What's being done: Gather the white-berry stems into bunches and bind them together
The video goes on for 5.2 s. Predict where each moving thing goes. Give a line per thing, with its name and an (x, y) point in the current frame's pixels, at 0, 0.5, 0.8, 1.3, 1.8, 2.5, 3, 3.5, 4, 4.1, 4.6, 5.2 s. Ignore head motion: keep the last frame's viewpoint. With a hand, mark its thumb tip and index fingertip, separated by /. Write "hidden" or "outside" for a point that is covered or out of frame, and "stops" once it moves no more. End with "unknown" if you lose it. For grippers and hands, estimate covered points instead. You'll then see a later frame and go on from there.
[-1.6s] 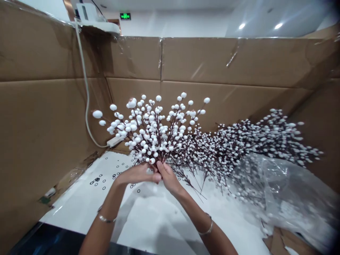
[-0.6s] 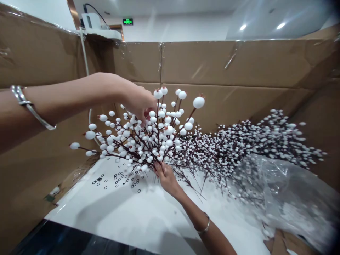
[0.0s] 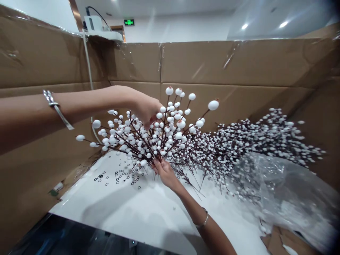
bunch of white-berry stems: (154, 132) (154, 144) (152, 124) (153, 129) (150, 130) (146, 131) (149, 132) (158, 131) (167, 132) (167, 132) (171, 132) (173, 131)
left hand: (146, 127)/(155, 125) (186, 144)/(207, 137) (172, 151)/(179, 145) (161, 173)/(164, 165) (165, 154)/(169, 160) (161, 149)/(165, 160) (164, 150)/(166, 160) (167, 152)/(170, 161) (157, 164)/(157, 160) (160, 163)/(159, 159) (161, 159)/(161, 158) (162, 158)/(163, 158)
right hand: (154, 159)/(153, 168) (158, 155)/(157, 166) (158, 155)/(157, 163) (162, 154)/(160, 164) (159, 157)/(155, 165) (156, 159)/(154, 167) (155, 158)/(153, 165) (159, 156)/(155, 163) (164, 151)/(161, 157) (164, 152)/(161, 157) stops

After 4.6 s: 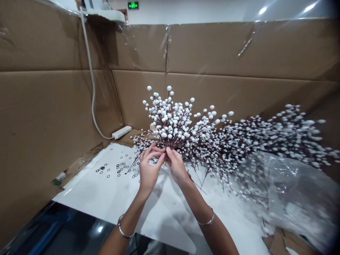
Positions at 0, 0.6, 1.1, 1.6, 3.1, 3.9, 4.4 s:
bunch of white-berry stems: (175, 126) (178, 126) (180, 125) (181, 124) (188, 123) (183, 122) (176, 121)
left hand: (164, 155)/(164, 153) (165, 154)/(166, 153) (165, 156)/(167, 154) (166, 155)/(166, 153) (165, 158)/(166, 158) (164, 159)/(167, 159) (167, 162)/(167, 161)
right hand: (167, 147)/(162, 152) (167, 148)/(161, 151) (168, 149)/(163, 151) (169, 148)/(162, 151) (174, 147)/(167, 151) (174, 147)/(168, 152) (173, 149)/(168, 155)

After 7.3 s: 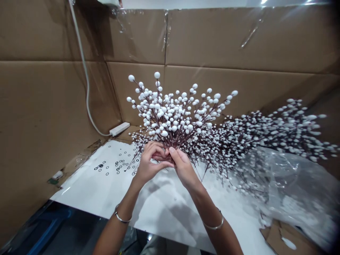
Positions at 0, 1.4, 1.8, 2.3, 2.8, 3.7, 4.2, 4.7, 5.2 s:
bunch of white-berry stems: (173, 118) (185, 120) (185, 120) (180, 113) (144, 121) (150, 128) (155, 133) (181, 135) (190, 132)
left hand: (173, 165)/(164, 157) (176, 164)/(168, 148) (174, 161)/(167, 148) (164, 161)/(164, 144) (145, 156)/(154, 161) (155, 157)/(158, 172) (159, 157)/(161, 176) (180, 164)/(173, 173) (184, 161)/(178, 167)
right hand: (171, 148)/(165, 154) (174, 145)/(169, 149) (173, 146)/(168, 150) (169, 148)/(166, 154) (151, 162)/(151, 170) (153, 165)/(148, 175) (164, 176)/(158, 175) (165, 163)/(159, 160) (172, 152)/(170, 158)

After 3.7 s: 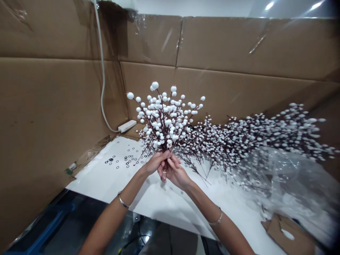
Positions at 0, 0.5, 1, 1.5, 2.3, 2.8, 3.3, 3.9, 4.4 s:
bunch of white-berry stems: (165, 124) (168, 129) (192, 132) (200, 130) (232, 127) (227, 127) (226, 127) (224, 127) (230, 129)
left hand: (169, 151)/(171, 165) (173, 150)/(174, 168) (192, 158)/(184, 167) (196, 155)/(189, 161) (195, 169)/(192, 168) (198, 168)/(192, 162) (197, 167)/(192, 163) (197, 164)/(189, 162) (198, 171)/(191, 161)
right hand: (168, 158)/(162, 167) (176, 168)/(170, 169) (177, 157)/(170, 154) (183, 147)/(180, 153) (202, 140)/(209, 152) (199, 142)/(204, 147) (200, 141)/(205, 151) (199, 142)/(206, 154) (202, 140)/(207, 153)

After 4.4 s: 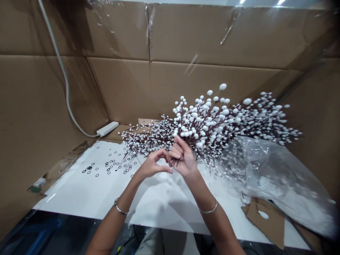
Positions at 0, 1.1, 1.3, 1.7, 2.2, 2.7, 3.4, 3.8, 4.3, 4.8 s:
left hand: (173, 171)/(168, 161) (176, 173)/(167, 160) (178, 171)/(167, 160) (178, 167)/(167, 161) (178, 167)/(169, 159) (172, 162)/(168, 158) (168, 163)/(166, 158) (169, 171)/(165, 159) stops
right hand: (176, 138)/(182, 150) (178, 137)/(177, 144) (180, 136)/(180, 148) (179, 137)/(182, 153) (179, 138)/(182, 153) (177, 138)/(180, 152) stops

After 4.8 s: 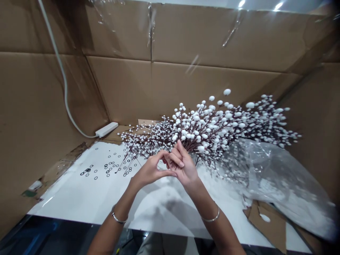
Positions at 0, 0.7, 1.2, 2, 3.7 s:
bunch of white-berry stems: (203, 129) (195, 130) (206, 130) (210, 131) (159, 120)
left hand: (175, 175)/(170, 161) (171, 171)/(167, 161) (164, 166)/(166, 163) (167, 165)/(166, 160) (162, 164)/(166, 155)
right hand: (179, 141)/(182, 157) (173, 143)/(177, 159) (172, 141)/(174, 153) (177, 142)/(175, 151) (179, 149)/(179, 140)

